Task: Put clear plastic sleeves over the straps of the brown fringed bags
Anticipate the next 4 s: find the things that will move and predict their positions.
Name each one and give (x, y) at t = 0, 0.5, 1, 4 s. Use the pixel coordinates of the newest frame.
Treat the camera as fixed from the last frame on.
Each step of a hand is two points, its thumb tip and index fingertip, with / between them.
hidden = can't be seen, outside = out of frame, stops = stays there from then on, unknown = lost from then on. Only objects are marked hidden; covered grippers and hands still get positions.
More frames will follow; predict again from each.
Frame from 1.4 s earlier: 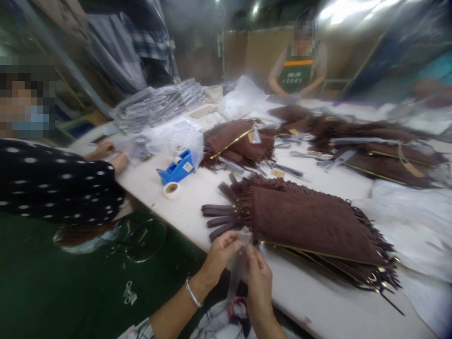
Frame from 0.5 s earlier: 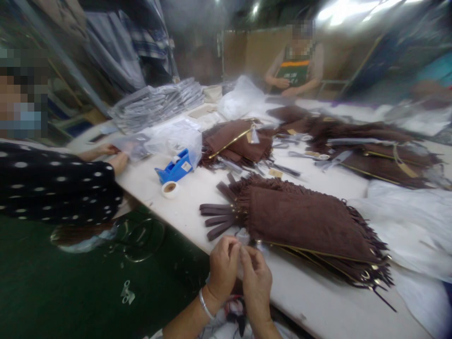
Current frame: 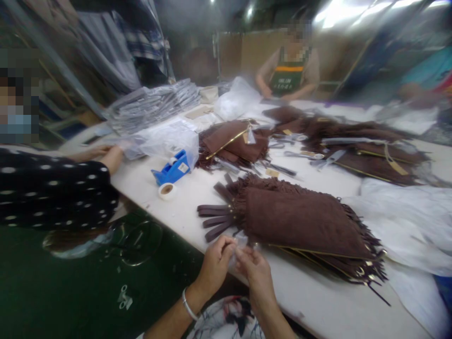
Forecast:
clear plastic sleeve: (234, 256) (235, 257) (236, 257) (224, 281)
left hand: (233, 245)/(238, 248) (236, 248)/(241, 251) (235, 250)/(241, 253) (240, 254)/(242, 263)
right hand: (239, 250)/(239, 249) (238, 250)/(239, 250) (238, 249)/(236, 249) (323, 314)/(315, 305)

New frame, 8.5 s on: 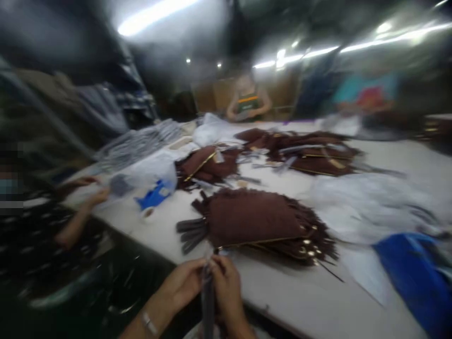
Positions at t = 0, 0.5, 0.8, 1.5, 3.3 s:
clear plastic sleeve: (208, 292) (197, 299) (192, 295) (190, 294) hidden
right hand: (209, 262)/(205, 260) (205, 265)/(203, 259) (192, 267)/(194, 259) (228, 266)/(230, 262) (329, 193)/(320, 186)

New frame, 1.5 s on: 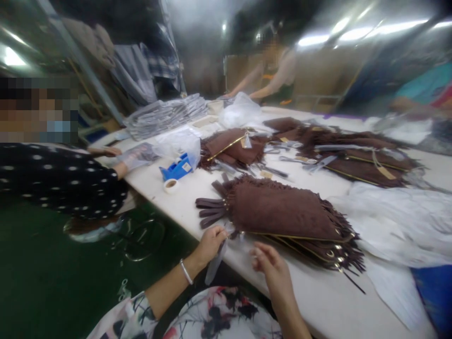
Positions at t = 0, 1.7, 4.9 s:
left hand: (230, 232)/(228, 239) (242, 202)/(241, 192) (291, 294)/(284, 304)
right hand: (257, 249)/(256, 245) (409, 204)/(392, 194) (420, 331)/outside

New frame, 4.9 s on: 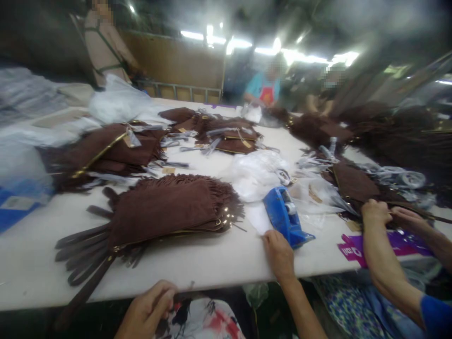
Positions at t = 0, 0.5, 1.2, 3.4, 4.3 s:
clear plastic sleeve: (260, 222) (227, 271) (155, 289) hidden (158, 288)
left hand: (185, 286)/(186, 297) (228, 280)/(224, 272) (135, 290)/(138, 305) (261, 212)/(260, 205) (148, 286)/(146, 302)
right hand: (265, 237)/(266, 241) (235, 266)/(235, 270) (169, 274)/(176, 281) unknown

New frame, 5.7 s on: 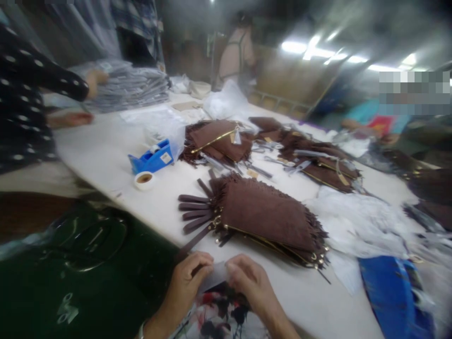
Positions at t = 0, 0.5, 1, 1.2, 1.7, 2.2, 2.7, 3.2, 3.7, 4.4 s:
clear plastic sleeve: (215, 275) (218, 282) (220, 289) (214, 287) (202, 269) (191, 271) (196, 267) (206, 255) (217, 260) (225, 250)

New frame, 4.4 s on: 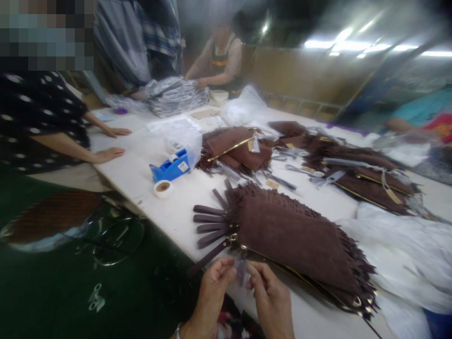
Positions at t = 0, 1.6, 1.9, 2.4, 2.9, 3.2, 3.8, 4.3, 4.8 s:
clear plastic sleeve: (241, 274) hidden (239, 268) (241, 265) (243, 262) (241, 261) (238, 265) stops

